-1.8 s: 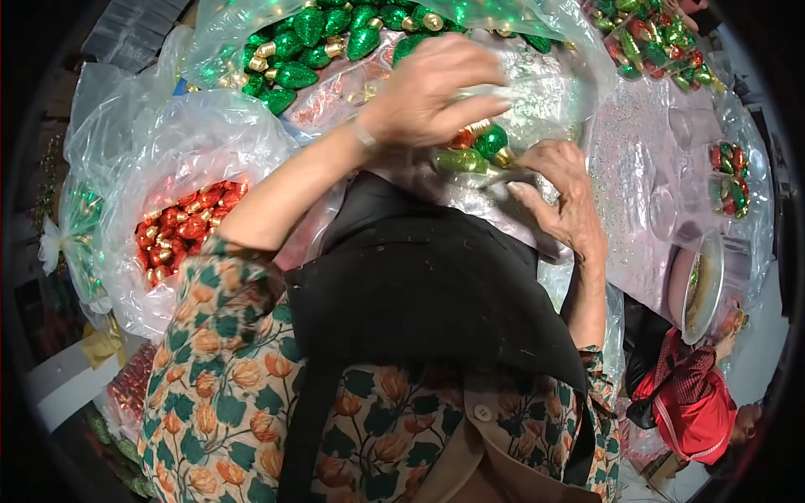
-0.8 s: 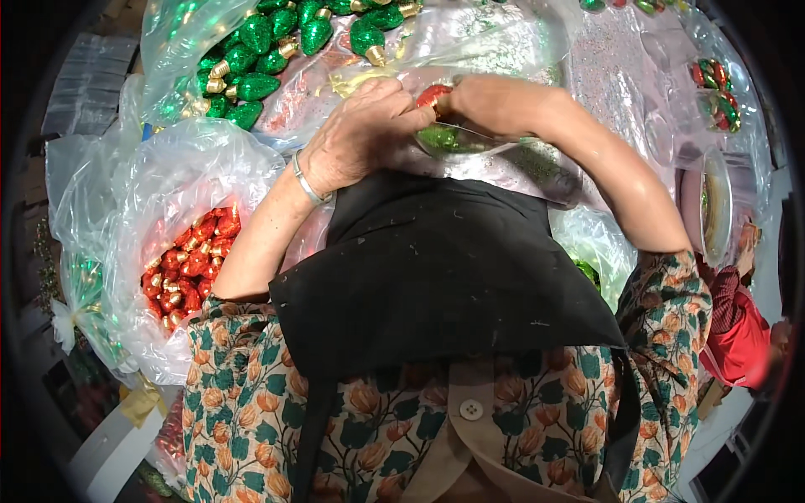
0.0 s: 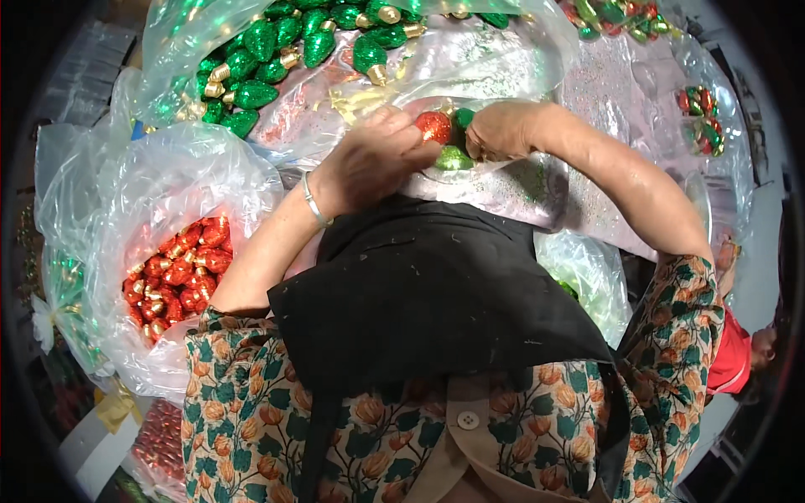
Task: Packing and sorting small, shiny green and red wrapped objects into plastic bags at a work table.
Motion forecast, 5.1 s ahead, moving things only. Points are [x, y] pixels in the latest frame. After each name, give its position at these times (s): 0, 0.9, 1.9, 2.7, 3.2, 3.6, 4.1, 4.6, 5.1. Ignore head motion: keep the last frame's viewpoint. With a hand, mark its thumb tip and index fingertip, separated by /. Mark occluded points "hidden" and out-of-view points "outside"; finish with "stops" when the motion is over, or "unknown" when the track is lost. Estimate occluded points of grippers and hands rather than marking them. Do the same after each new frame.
clear plastic tub: [453, 136] [452, 151] [459, 152] [444, 140] stops
dark green glitter bulb ornament: [464, 121] hidden hidden [467, 146] stops
red glitter bulb ornament: hidden hidden hidden hidden hidden hidden hidden [243, 108] [483, 118]
dark green glitter bulb ornament: hidden hidden hidden hidden hidden hidden [437, 20] [532, 40] [555, 57]
lime glitter bulb ornament: hidden hidden hidden hidden hidden hidden hidden [551, 131] [561, 148]
left hand: [407, 163]/[427, 154] [416, 156]/[443, 138] [424, 158]/[451, 144] [308, 56]/[318, 42] [178, 244]/[179, 251] [223, 260]/[208, 248] [225, 268]/[218, 244] [265, 127]/[238, 80] [480, 133]/[478, 102]
right hand: [487, 159]/[481, 162] [457, 163]/[425, 149] [479, 174]/[472, 163] [558, 325]/[559, 331] [580, 287]/[578, 290] [457, 44]/[454, 24] [460, 46]/[472, 34] [526, 93]/[528, 88] [538, 107]/[526, 84]

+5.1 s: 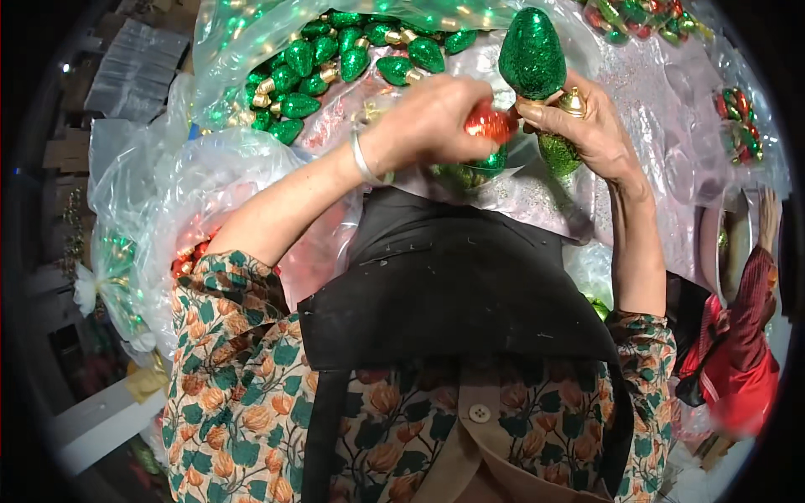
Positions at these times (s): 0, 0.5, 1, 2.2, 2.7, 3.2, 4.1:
clear plastic tub: [472, 161] [477, 171] [477, 164] [471, 151] [475, 153] [464, 136] [467, 141]
red glitter bulb ornament: [489, 124] [471, 176] [495, 179] [505, 176] [499, 181] [501, 172] [501, 173]
dark green glitter bulb ornament: [532, 54] [460, 120] [489, 138] [432, 147] [428, 137] stops
lime glitter bulb ornament: [558, 148] [506, 143] hidden [545, 149] [518, 167] [489, 139] [546, 160]
left hand: [486, 138]/[485, 109] [482, 197]/[471, 183] [455, 189]/[477, 172] [472, 203]/[473, 192] [464, 196]/[468, 188] [462, 188]/[472, 179] [469, 190]/[466, 186]
right hand: [528, 108]/[521, 87] [512, 138]/[516, 117] [526, 143]/[527, 135] [482, 142]/[459, 132] [458, 139]/[440, 121] [486, 117]/[486, 107] [483, 125]/[482, 109]

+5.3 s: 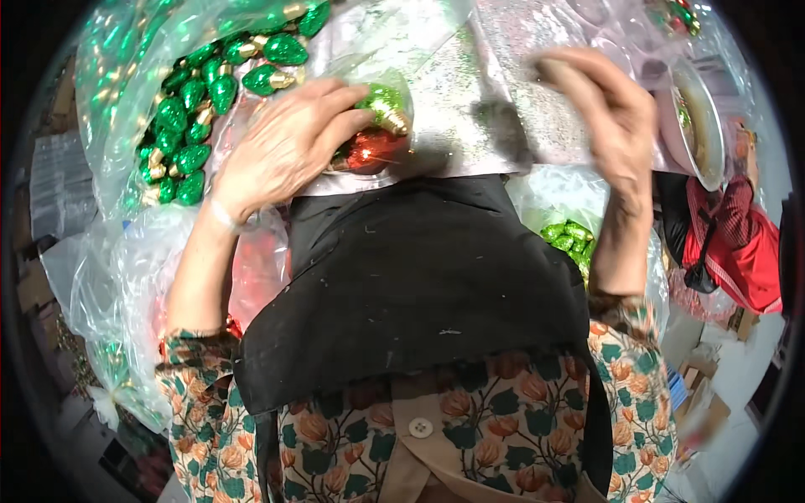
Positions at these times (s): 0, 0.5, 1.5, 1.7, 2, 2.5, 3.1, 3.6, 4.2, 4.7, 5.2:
clear plastic tub: [371, 126] [373, 134] [366, 111] [366, 111] [366, 111] [375, 113] [380, 105] [382, 105] [384, 98] [381, 99] [374, 98]
red glitter bulb ornament: hidden hidden hidden hidden [151, 252] [362, 75] [358, 58] [361, 59] [357, 54] stops
dark green glitter bulb ornament: hidden hidden [290, 47] [290, 48] [300, 15] [358, 21] [344, 30] [347, 26] [379, 44] [374, 38] [341, 47]
lime glitter bulb ornament: hidden hidden [375, 11] [368, 12] [357, 14] [421, 75] [411, 76] [421, 62] hidden hidden [365, 81]
left hand: [366, 135]/[369, 102] [373, 104]/[375, 93] [243, 296]/[225, 285] [238, 302]/[217, 290] [168, 252]/[140, 246] [344, 100]/[330, 73] [361, 79]/[339, 58] [362, 80]/[345, 49] [355, 80]/[343, 44] [356, 62]/[351, 28] [350, 60]/[358, 23]
right hand: [559, 72]/[544, 49] [568, 236]/[572, 234] [319, 13]/[343, 1] [293, 60]/[303, 30] [299, 22]/outside [383, 12]/outside [362, 19]/[343, 2] [358, 40]/[363, 2] [402, 61]/[405, 11] [385, 38]/[385, 5] [328, 38]/[363, 22]

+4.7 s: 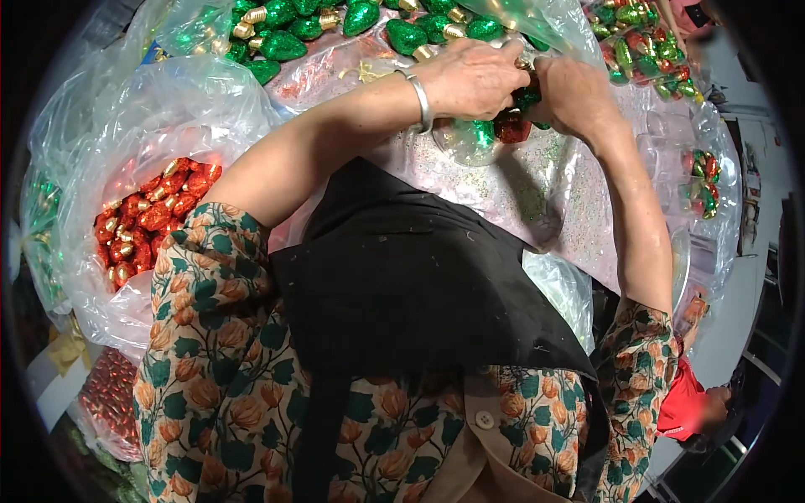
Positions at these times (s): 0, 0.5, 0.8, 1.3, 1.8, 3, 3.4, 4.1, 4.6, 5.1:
clear plastic tub: [484, 132] [481, 128] [483, 132] [484, 126] [506, 129] hidden hidden hidden hidden hidden
dark green glitter bulb ornament: [527, 93] [529, 92] [529, 92] [529, 92] [554, 110] hidden hidden hidden hidden hidden
clear plastic tub: hidden hidden hidden hidden hidden hidden [525, 167] [536, 154] stops
left hand: [507, 99]/[522, 74] [506, 95]/[529, 75] [509, 96]/[536, 76] [514, 100]/[525, 65] [526, 143]/[545, 96] [202, 226]/[199, 218] [215, 218]/[215, 205] [116, 172]/[125, 179] [403, 53]/[415, 40] [428, 7]/outside
right hand: [533, 98]/[550, 77] [531, 80]/[547, 85] [550, 86]/[562, 104] [547, 111]/[544, 109] [527, 167]/[542, 154] [654, 197]/[668, 202] [592, 197]/[600, 194] [613, 308]/[611, 306] [506, 298]/[506, 301] [503, 288]/[504, 293]

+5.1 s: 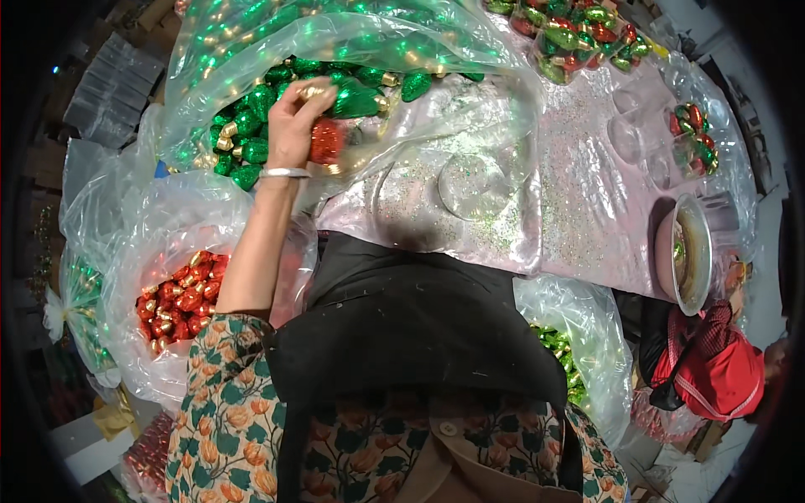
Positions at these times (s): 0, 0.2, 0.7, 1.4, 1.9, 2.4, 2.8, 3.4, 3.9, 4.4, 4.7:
clear plastic tub: [474, 185] [474, 185] [474, 185] [455, 201] [453, 217] [461, 236] [461, 222] [466, 207] stops
red glitter bulb ornament: [327, 141] [457, 128] [443, 222] stops
dark green glitter bulb ornament: [353, 99] [509, 90] [482, 157] [464, 192] stops
lime glitter bulb ornament: hidden hidden [580, 237] [480, 205] [479, 215] [480, 217] stops
left hand: [337, 93]/[334, 82] [484, 91]/[480, 59] [491, 157]/[493, 129] [414, 183]/[422, 172] [423, 197]/[430, 187] [440, 189]/[443, 181] [439, 187]/[441, 181] [394, 147]/[403, 138] [326, 88]/[326, 91] [228, 313]/[219, 299] [239, 322]/[239, 297]
right hand: [525, 322]/[528, 326] [531, 331]/[536, 335] [577, 246]/[620, 218] [484, 188]/[490, 175] [479, 211]/[473, 203] [447, 240]/[452, 234] [484, 234]/[482, 230] [566, 298]/[564, 298] [536, 343]/[538, 347] [615, 230]/[608, 226] [407, 93]/[431, 83]

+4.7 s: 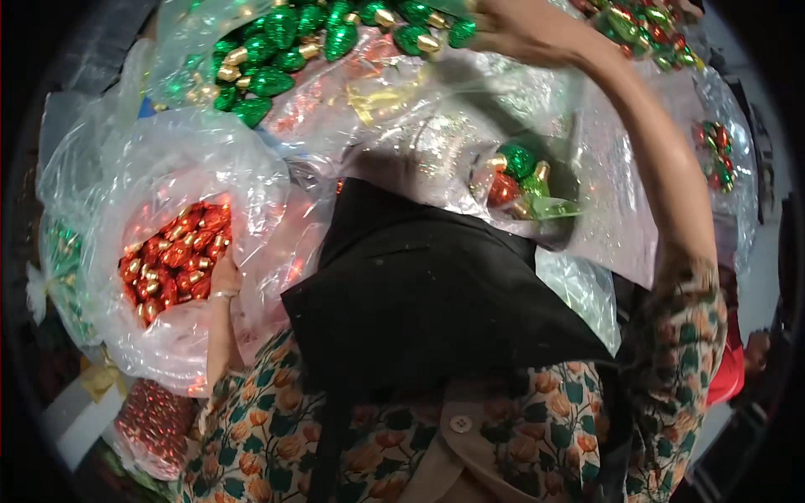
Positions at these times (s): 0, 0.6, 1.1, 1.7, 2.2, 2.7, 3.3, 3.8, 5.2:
clear plastic tub: [528, 182] [528, 182] [528, 182] [532, 186] [526, 200] [519, 184] [526, 179] [518, 172] [526, 190]
red glitter bulb ornament: hidden hidden [191, 176] [570, 171] [554, 193] [540, 174] [545, 165] [542, 160] [531, 169]
dark green glitter bulb ornament: hidden [492, 44] [627, 192] [621, 201] [618, 196] [577, 167] [579, 170] [587, 143] hidden
lime glitter bulb ornament: [618, 254] [607, 257] [594, 260] [591, 256] [607, 252] [604, 245] hidden hidden [549, 197]
left hand: [233, 267]/[233, 241] [255, 264]/[242, 242] [200, 191]/[186, 159] [560, 178]/[588, 147] [542, 183]/[575, 172] [537, 162]/[536, 143] [547, 140]/[542, 139] [543, 133]/[540, 132] [527, 150]/[534, 142]
right hand: [481, 46]/[506, 42] [521, 73]/[538, 52] [601, 231]/[604, 206] [601, 230]/[600, 204] [608, 231]/[599, 194] [589, 212]/[589, 204] [617, 166]/[615, 151] [620, 135]/[630, 126] [546, 127]/[545, 147]

